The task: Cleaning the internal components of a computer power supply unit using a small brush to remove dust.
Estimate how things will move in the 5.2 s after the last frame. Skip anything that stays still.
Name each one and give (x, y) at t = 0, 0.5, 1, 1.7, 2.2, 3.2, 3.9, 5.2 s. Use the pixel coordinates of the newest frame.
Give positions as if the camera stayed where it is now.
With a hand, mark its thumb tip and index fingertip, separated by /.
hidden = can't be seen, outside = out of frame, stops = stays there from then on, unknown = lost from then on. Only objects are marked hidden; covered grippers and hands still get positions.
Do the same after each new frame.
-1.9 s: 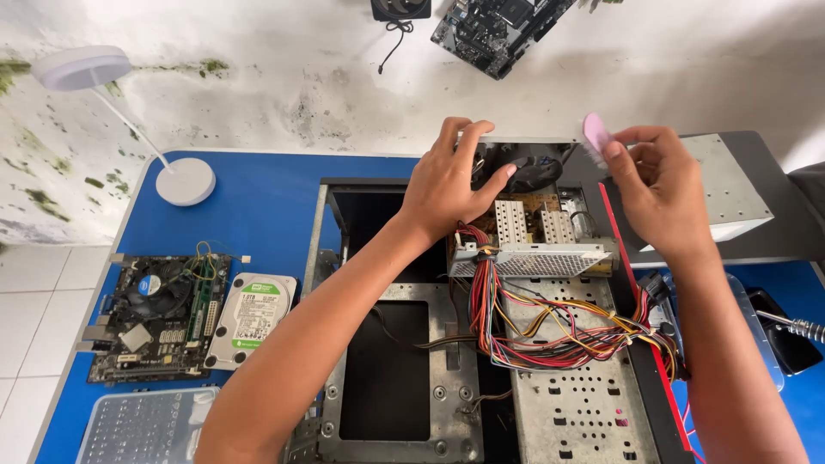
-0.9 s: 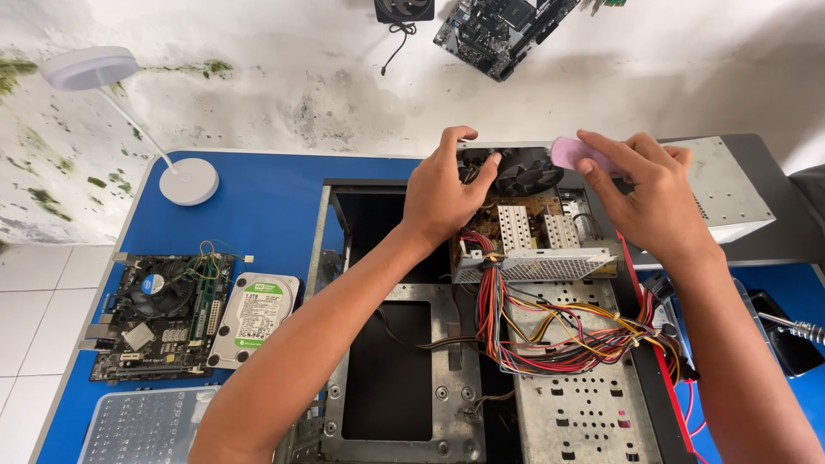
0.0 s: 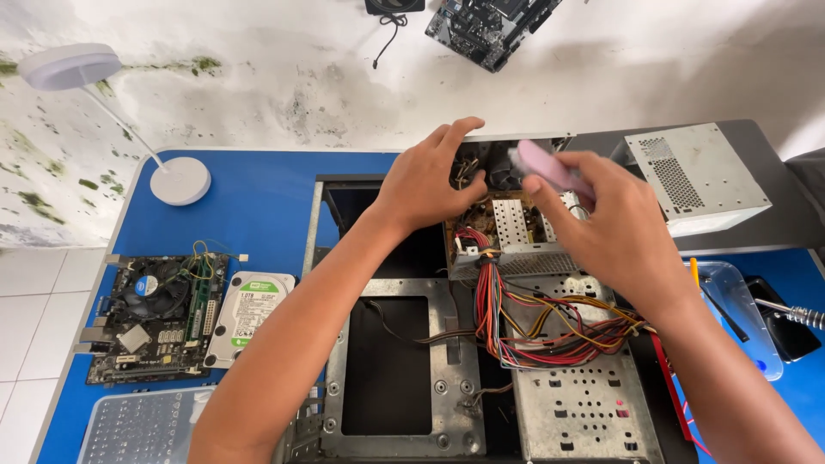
small pink brush: (544, 168) (550, 215) (616, 185) (646, 161) (671, 111) (557, 111) (511, 144) (555, 230)
open power supply unit with cables: (522, 217) (515, 215) (525, 215) (536, 217) (534, 223) (551, 247) (551, 257) (542, 256)
small transformer with yellow tape: hidden hidden hidden (611, 211) (601, 174) (535, 176) hidden (521, 181)
left hand: (483, 175)/(482, 125) (478, 170)/(477, 134) (486, 163)/(472, 138) (490, 166)/(473, 142) (486, 183)/(468, 154) (501, 247)/(479, 168) (524, 264)/(489, 172) (508, 202)/(501, 159)
right hand: (529, 186)/(551, 168) (524, 237)/(569, 225) (615, 240)/(588, 217) (603, 215)/(654, 228) (605, 155)/(679, 169) (528, 157)/(587, 157) (513, 174)/(549, 188) (548, 235)/(584, 228)

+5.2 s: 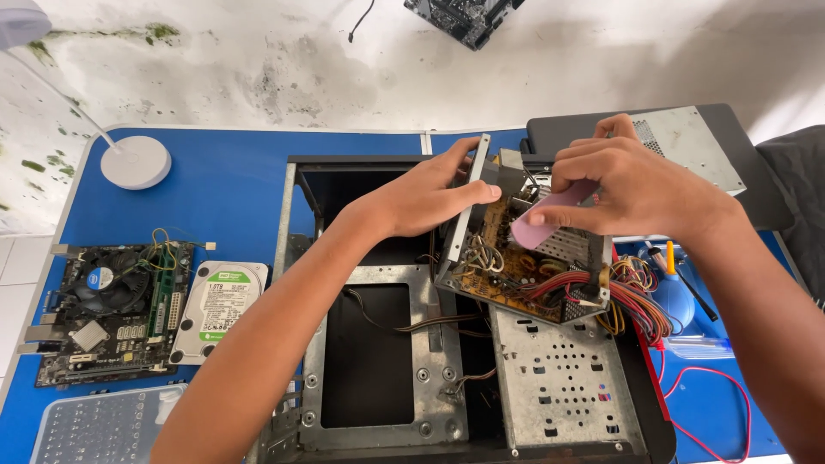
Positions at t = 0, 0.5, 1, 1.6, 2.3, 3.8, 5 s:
small pink brush: (544, 218) (548, 202) (548, 220) (556, 218) (550, 208) (571, 200) (578, 220)
right hand: (537, 223)/(574, 215) (538, 215)/(562, 191) (539, 237)/(560, 211) (549, 232)/(570, 205) (538, 214)/(565, 197) (551, 220)/(593, 189) (567, 248)/(589, 211)

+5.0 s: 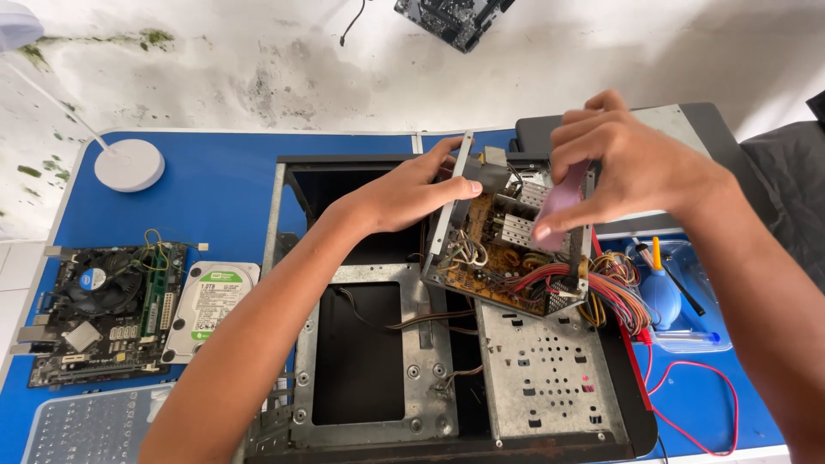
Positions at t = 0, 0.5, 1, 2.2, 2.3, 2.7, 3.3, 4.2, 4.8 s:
small pink brush: (558, 214) (556, 212) (570, 197) (534, 218) (531, 198) (524, 212) (536, 194) (540, 198) (532, 214)
right hand: (548, 242)/(568, 205) (547, 247)/(572, 203) (562, 232)/(587, 191) (519, 238)/(561, 208) (513, 219)/(566, 189) (504, 218)/(552, 201) (516, 203)/(566, 189) (520, 199)/(570, 189) (510, 221)/(561, 200)

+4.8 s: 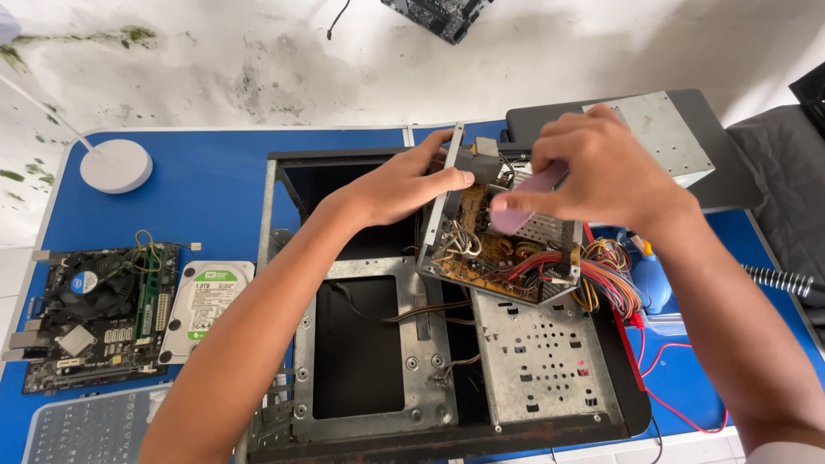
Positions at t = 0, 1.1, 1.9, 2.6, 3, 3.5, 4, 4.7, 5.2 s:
small pink brush: (523, 202) (549, 203) (549, 152) (553, 164) (555, 172) (555, 162) (553, 169) (542, 166) (552, 158)
right hand: (501, 210)/(551, 188) (529, 219)/(570, 195) (533, 154)/(574, 144) (538, 170)/(574, 158) (541, 186)/(568, 170) (544, 176)/(570, 151) (535, 176)/(568, 170) (531, 168)/(563, 169) (543, 161)/(574, 158)

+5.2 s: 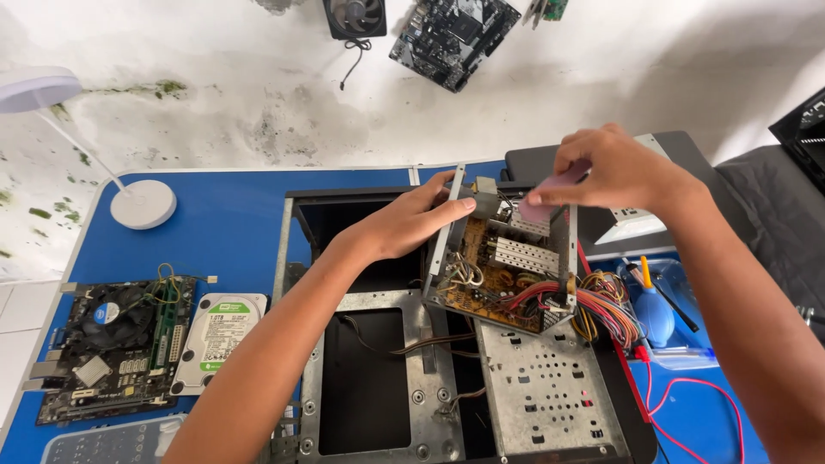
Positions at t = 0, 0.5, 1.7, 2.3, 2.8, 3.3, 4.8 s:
small pink brush: (547, 196) (547, 197) (501, 166) (520, 144) (540, 183) (519, 192) (537, 207)
left hand: (473, 202)/(458, 171) (473, 202)/(461, 173) (477, 206)/(465, 176) (506, 208)/(506, 180) (498, 156)/(471, 193) (505, 151)/(472, 167) (525, 162)/(491, 178)
right hand: (538, 198)/(567, 196) (535, 208)/(572, 202) (517, 156)/(551, 211) (491, 185)/(488, 187) (559, 187)/(550, 191) (560, 201)/(543, 206) (574, 187)/(562, 212)

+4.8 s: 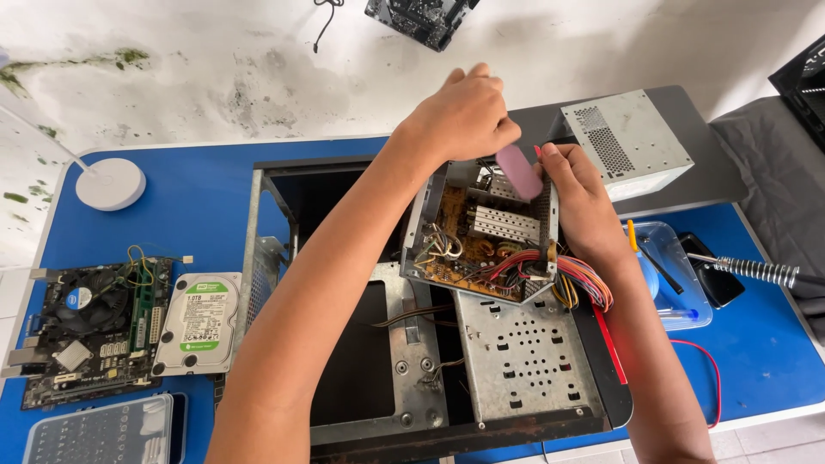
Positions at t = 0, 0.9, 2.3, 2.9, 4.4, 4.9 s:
small pink brush: (517, 170) (507, 164) (519, 163) (503, 158) (519, 180) (511, 161)
left hand: (503, 121)/(467, 141) (499, 116)/(456, 138) (507, 113)/(471, 133) (492, 110)/(458, 127) (501, 139)/(473, 138) (489, 120)/(465, 124)

